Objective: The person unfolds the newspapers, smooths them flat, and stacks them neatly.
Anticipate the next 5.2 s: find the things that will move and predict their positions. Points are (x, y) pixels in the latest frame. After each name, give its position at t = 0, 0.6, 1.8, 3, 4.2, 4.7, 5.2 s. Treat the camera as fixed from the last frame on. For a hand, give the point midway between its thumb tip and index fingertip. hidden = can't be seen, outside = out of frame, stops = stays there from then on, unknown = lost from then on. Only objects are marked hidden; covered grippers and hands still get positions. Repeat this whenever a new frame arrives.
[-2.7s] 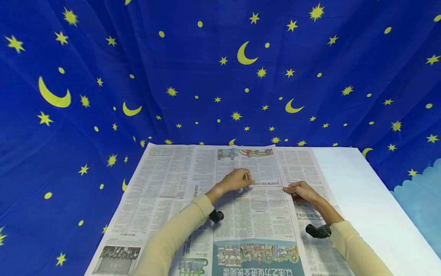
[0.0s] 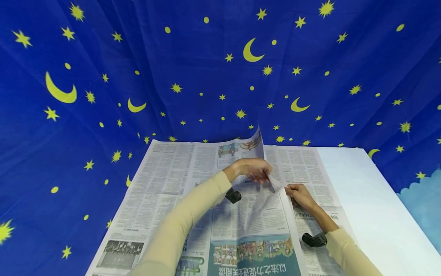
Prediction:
newspaper with a colorful cartoon page: (241, 209) (239, 208) (223, 207) (220, 206) (233, 204) stops
left hand: (269, 176) (241, 167) (159, 168) (138, 180) (134, 176) (134, 176) (136, 179)
right hand: (285, 193) (285, 192) (292, 194) (313, 198) (334, 197) stops

